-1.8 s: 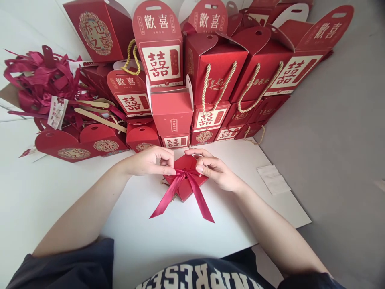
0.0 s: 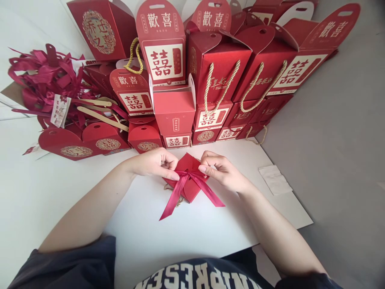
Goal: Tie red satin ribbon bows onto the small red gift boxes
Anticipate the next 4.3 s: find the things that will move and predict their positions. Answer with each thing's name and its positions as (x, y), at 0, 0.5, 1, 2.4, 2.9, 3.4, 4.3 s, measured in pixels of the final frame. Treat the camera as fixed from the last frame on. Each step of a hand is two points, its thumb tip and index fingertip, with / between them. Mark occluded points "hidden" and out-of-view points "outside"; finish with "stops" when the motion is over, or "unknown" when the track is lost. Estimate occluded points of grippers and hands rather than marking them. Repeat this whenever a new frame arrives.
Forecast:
red satin ribbon bow: (187, 177) (191, 179) (191, 174) (192, 169) (188, 169) (185, 175) (192, 172)
left hand: (181, 179)/(166, 175) (174, 169)/(170, 165) (177, 174)/(175, 178) (185, 164)/(181, 168) (185, 164)/(174, 170) (187, 168)/(169, 177) (191, 178)/(171, 170)
right hand: (200, 167)/(206, 178) (199, 166)/(205, 173) (200, 166)/(208, 174) (211, 161)/(210, 160) (209, 169)/(201, 169) (205, 164)/(216, 180) (219, 155)/(213, 155)

